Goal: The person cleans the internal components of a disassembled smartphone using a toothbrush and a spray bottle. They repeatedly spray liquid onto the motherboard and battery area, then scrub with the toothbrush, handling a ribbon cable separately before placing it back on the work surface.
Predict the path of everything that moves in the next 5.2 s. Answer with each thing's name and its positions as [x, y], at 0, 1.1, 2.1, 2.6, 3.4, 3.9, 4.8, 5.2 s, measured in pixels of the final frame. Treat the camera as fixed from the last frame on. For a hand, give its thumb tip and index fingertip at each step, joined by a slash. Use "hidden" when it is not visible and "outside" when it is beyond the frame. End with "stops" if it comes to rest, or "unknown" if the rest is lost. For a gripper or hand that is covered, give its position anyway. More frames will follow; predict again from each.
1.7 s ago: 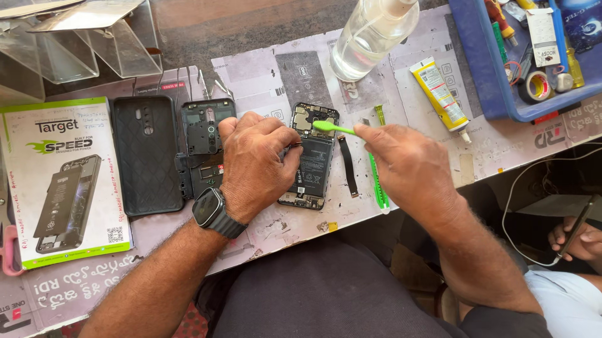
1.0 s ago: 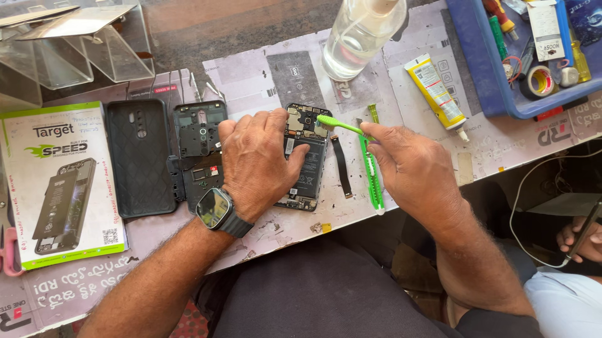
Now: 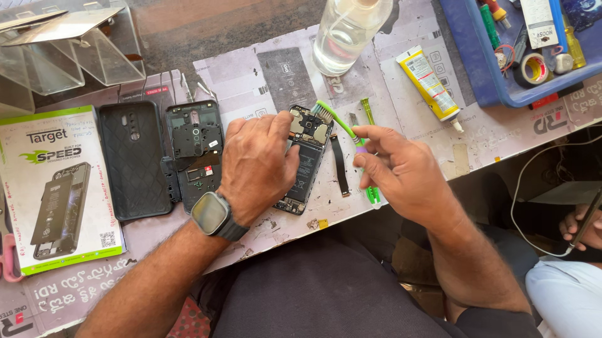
green and purple toothbrush: [360, 146] [409, 132] [409, 132] [409, 132] [409, 132] [409, 132] [414, 125] [374, 156]
green utility knife: [370, 184] [370, 184] [332, 173] [327, 173] [333, 175] [336, 173] [404, 161] [404, 161]
left hand: [296, 147]/[288, 119] [301, 162]/[283, 126] [297, 156]/[287, 132] [298, 151]/[291, 138] [296, 148]/[294, 141] stops
right hand: [359, 160]/[354, 133] [366, 167]/[372, 137] [340, 190]/[335, 162] [334, 190]/[331, 162] [334, 189]/[330, 163] [340, 186]/[337, 160] [413, 129]/[423, 132] [369, 174]/[370, 148]

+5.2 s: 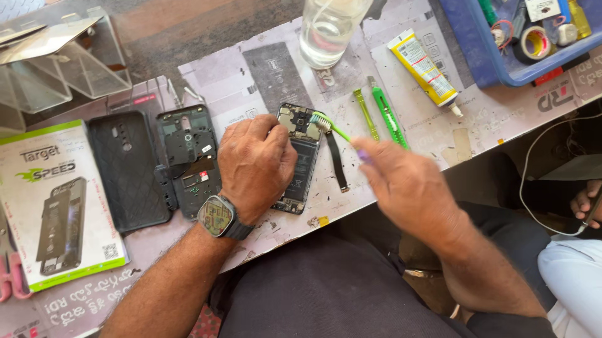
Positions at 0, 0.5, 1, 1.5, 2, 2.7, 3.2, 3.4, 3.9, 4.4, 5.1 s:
green and purple toothbrush: [362, 152] [361, 131] [343, 115] [338, 97] [335, 97] [340, 98] [419, 89] hidden hidden hidden hidden
clear spray bottle: [332, 26] [332, 26] [332, 26] [332, 26] [332, 26] [332, 26] [332, 26] [332, 26] [332, 26] [332, 26] [345, 24]
right hand: [363, 167]/[362, 140] [364, 137]/[360, 125] [347, 115]/[336, 111] [335, 100]/[322, 102] [333, 99]/[323, 100] [336, 98]/[328, 95] [415, 94]/[428, 73] [370, 60]/outside [332, 39]/outside [321, 58]/outside [315, 70]/outside

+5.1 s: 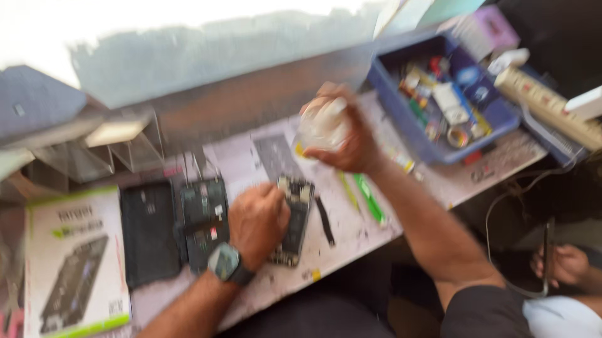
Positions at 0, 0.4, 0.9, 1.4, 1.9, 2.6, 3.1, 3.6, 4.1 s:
green and purple toothbrush: hidden [359, 166] [359, 166] [359, 166] [359, 166] [359, 166] [359, 166] [359, 166] [373, 168]
clear spray bottle: [322, 128] [340, 211] [334, 210] [335, 203] [335, 192] [331, 205] [342, 162] [324, 121] [324, 121]
right hand: [303, 155]/[322, 89] [339, 230]/[319, 176] [331, 222]/[315, 176] [329, 210]/[318, 163] [329, 199]/[319, 153] [325, 216]/[314, 166] [335, 170]/[346, 115] unknown

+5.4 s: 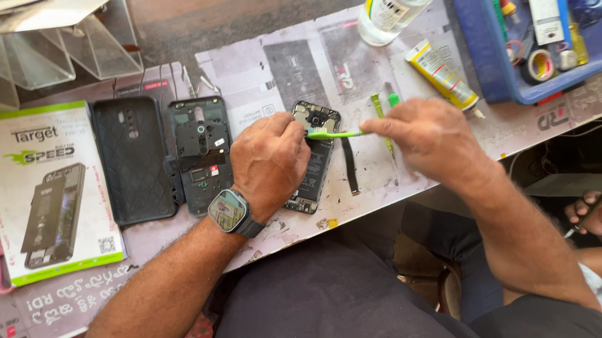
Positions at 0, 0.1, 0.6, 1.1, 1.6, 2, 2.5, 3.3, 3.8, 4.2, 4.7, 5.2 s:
green and purple toothbrush: [371, 131] [370, 130] [371, 119] [370, 116] [360, 118] [371, 130] [369, 131] [369, 116] [365, 117] [367, 112] [368, 123] [377, 104]
right hand: [390, 133]/[362, 127] [389, 127]/[361, 123] [383, 118]/[358, 117] [389, 115]/[365, 106] [374, 118]/[350, 104] [385, 135]/[363, 124] [376, 134]/[359, 121] [374, 114]/[355, 111] [373, 113]/[352, 112] [376, 112]/[353, 111] [381, 113]/[358, 110] [382, 107]/[362, 102]

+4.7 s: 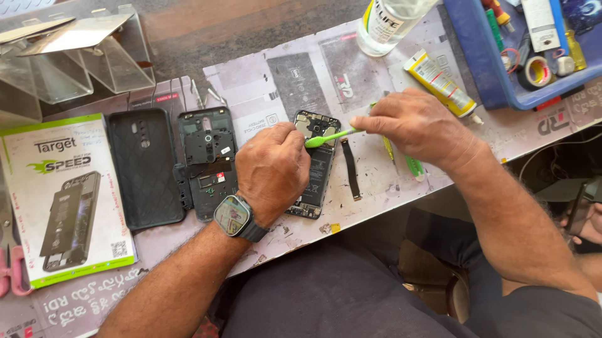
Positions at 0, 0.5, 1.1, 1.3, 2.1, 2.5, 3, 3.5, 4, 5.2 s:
green and purple toothbrush: [363, 128] [372, 110] [364, 128] [362, 130] [359, 117] [344, 114] [358, 108] [384, 123] [394, 131] [468, 157]
clear spray bottle: [390, 22] [390, 22] [390, 22] [390, 22] [390, 22] [390, 22] [390, 22] [390, 22] [390, 22] [417, 27]
left hand: [300, 147]/[298, 145] [299, 148]/[296, 146] [292, 146]/[291, 136] [293, 150]/[290, 130] [311, 161]/[284, 146] [313, 162]/[279, 159] [315, 161]/[282, 157] [315, 162]/[280, 158] [314, 160]/[279, 158] [327, 148]/[289, 119]
right hand: [379, 120]/[356, 117] [380, 114]/[360, 109] [381, 126]/[359, 121] [380, 127]/[358, 121] [373, 122]/[353, 111] [358, 119]/[334, 113] [375, 112]/[351, 104] [396, 126]/[373, 118] [401, 140]/[379, 130] [397, 56]/outside

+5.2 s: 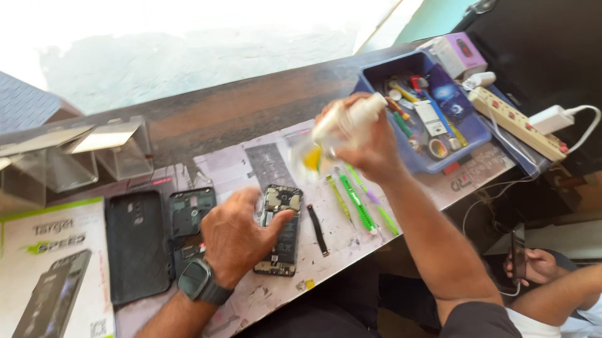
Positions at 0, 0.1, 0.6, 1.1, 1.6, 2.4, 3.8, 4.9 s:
green and purple toothbrush: [373, 199] [373, 199] [373, 199] [373, 199] [373, 199] [373, 199] [373, 199] [308, 202]
clear spray bottle: [334, 134] [327, 174] [302, 189] [307, 198] [325, 215] [343, 236] [309, 122] [309, 122]
left hand: [293, 219]/[261, 199] [303, 229]/[275, 178] [310, 235]/[275, 192] [316, 245]/[284, 197] [325, 266]/[294, 223] [222, 191]/[214, 182] [266, 216]/[256, 203] [284, 237]/[258, 215]
right hand: [332, 149]/[341, 104] [344, 185]/[336, 133] [300, 216]/[315, 140] [323, 210]/[325, 144] [346, 226]/[332, 166] [326, 237]/[314, 188] [315, 128]/[344, 95] [338, 220]/[327, 209]

